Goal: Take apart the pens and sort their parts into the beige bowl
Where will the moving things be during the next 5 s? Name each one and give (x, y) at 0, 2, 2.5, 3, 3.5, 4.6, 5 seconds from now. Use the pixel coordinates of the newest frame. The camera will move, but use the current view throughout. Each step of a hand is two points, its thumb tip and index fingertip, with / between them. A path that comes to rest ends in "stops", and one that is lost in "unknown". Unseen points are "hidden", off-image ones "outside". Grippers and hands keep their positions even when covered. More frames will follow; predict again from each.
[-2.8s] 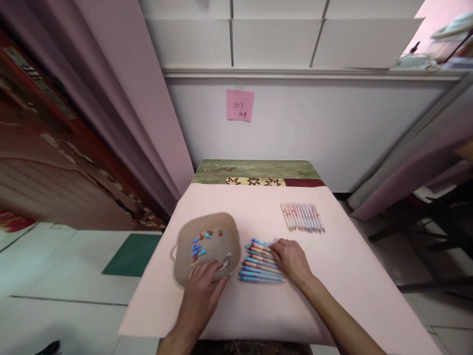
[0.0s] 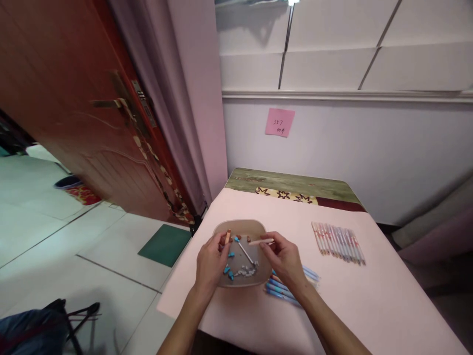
blue pen: hidden (244, 243) (245, 240) (253, 248) (262, 243) (244, 261) (244, 261)
left hand: (231, 243)/(230, 235) (242, 232)/(241, 233) (245, 234)/(242, 232) (238, 230)/(236, 230) (237, 240)/(235, 230) (239, 241)/(235, 239) (238, 240)/(235, 235)
right hand: (262, 243)/(262, 236) (257, 242)/(246, 263) (254, 249)/(255, 261) (255, 253)/(262, 258) (264, 247)/(262, 244) (285, 251)/(284, 245) (300, 269)/(297, 268)

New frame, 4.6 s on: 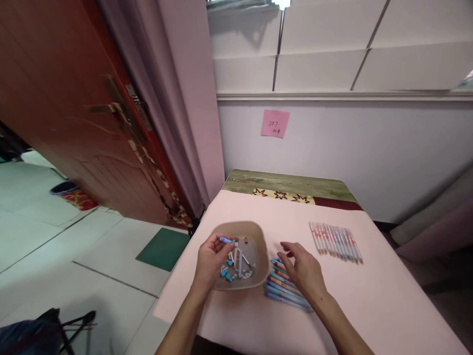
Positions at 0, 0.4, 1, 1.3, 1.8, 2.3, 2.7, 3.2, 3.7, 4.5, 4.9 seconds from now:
blue pen: hidden (289, 265) (281, 251) (253, 252) (248, 249) (248, 248) (249, 244) (247, 240) (246, 236) (260, 245) (262, 241)
left hand: (235, 243)/(231, 241) (234, 242)/(232, 237) (251, 249)/(250, 241) (256, 249)/(255, 243) (249, 242)/(246, 239) (249, 245)/(248, 240) (246, 239)/(243, 235) (244, 232)/(242, 230) (244, 232)/(241, 229) (230, 241)/(226, 233) (229, 252)/(231, 241)
right hand: (282, 252)/(281, 246) (297, 270)/(295, 269) (283, 256)/(280, 258) (262, 255)/(251, 269) (251, 262)/(248, 267) (256, 259)/(250, 271) (261, 247)/(253, 265) (261, 236)/(251, 258) (260, 237)/(252, 255) (262, 250)/(264, 247) (262, 245)/(262, 239)

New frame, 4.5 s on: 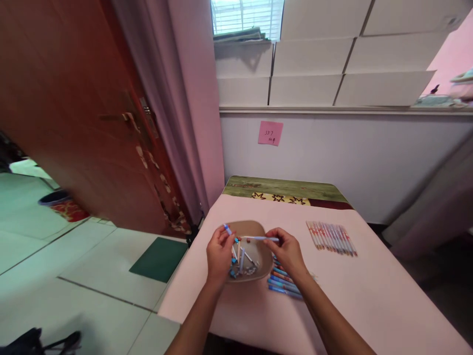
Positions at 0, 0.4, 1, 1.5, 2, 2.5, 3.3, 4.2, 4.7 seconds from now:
blue pen: (262, 239) (265, 232) (254, 239) (253, 236) (253, 247) (253, 247) hidden hidden hidden
orange pen: hidden hidden hidden hidden hidden (293, 264) (258, 258) (250, 255) (247, 251)
left hand: (235, 234)/(231, 228) (234, 244)/(236, 235) (243, 247)/(245, 243) (243, 246)/(244, 243) (236, 245)/(230, 236) (246, 282)/(256, 280) (263, 254)/(263, 248) (248, 247)/(244, 246) (244, 246)/(240, 245)
right hand: (265, 241)/(267, 239) (266, 234)/(265, 229) (255, 240)/(256, 238) (256, 239)/(258, 239) (260, 238)/(258, 232) (306, 271)/(301, 268) (269, 266)/(265, 278) (254, 263)/(260, 256) (255, 257)/(258, 263)

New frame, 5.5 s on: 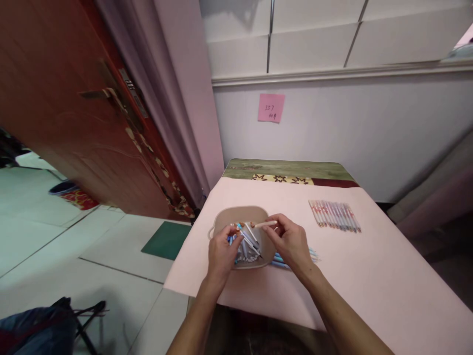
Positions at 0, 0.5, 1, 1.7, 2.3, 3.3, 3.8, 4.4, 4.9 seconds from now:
orange pen: (266, 224) (250, 228) (261, 237) hidden hidden hidden hidden hidden hidden
light blue pen: (297, 243) (297, 243) (297, 243) (281, 224) (250, 236) (269, 217) (268, 233) hidden hidden
right hand: (267, 228)/(267, 225) (259, 237)/(249, 217) (297, 235)/(294, 229) (287, 237)/(284, 243) (257, 242)/(258, 253) (272, 226)/(266, 225) (266, 233)/(263, 230) (282, 224)/(279, 217) (305, 247)/(303, 249)

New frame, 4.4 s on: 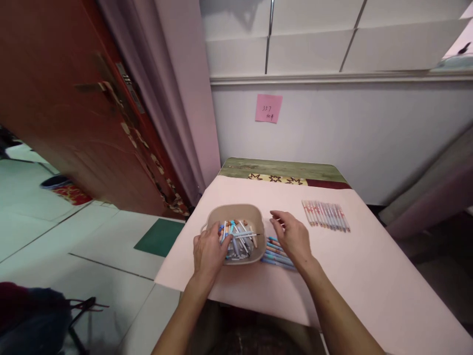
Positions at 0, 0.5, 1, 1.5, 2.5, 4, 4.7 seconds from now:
light blue pen: (276, 243) (276, 243) (267, 226) (241, 232) (255, 232) hidden hidden
orange pen: hidden (283, 247) hidden hidden hidden (286, 237) (239, 232)
left hand: (228, 234)/(222, 224) (237, 240)/(244, 232) (247, 228)/(249, 226) (242, 226)/(242, 225) (224, 221)/(223, 221) (245, 245)/(251, 247) (242, 229)/(241, 226)
right hand: (273, 223)/(270, 216) (295, 246)/(293, 247) (274, 235)/(270, 235) (246, 244)/(247, 250) (257, 236)/(259, 237) (291, 241)/(289, 241) (247, 247)/(250, 247)

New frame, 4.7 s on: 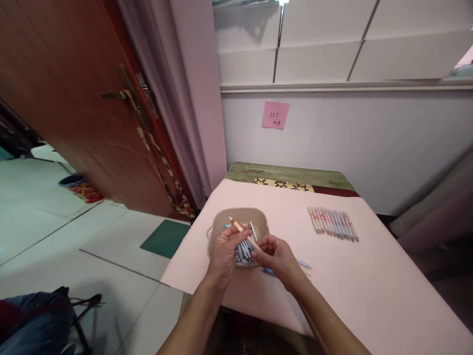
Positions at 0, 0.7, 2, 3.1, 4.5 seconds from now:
light blue pen: hidden hidden (284, 254) (248, 239) (267, 236)
left hand: (249, 231)/(247, 228) (245, 227)/(242, 224) (222, 230)/(220, 224) (250, 233)/(249, 230) (232, 232)/(232, 227)
right hand: (254, 250)/(256, 250) (252, 242)/(258, 245) (296, 252)/(294, 255) (254, 252)/(257, 255) (265, 237)/(263, 230)

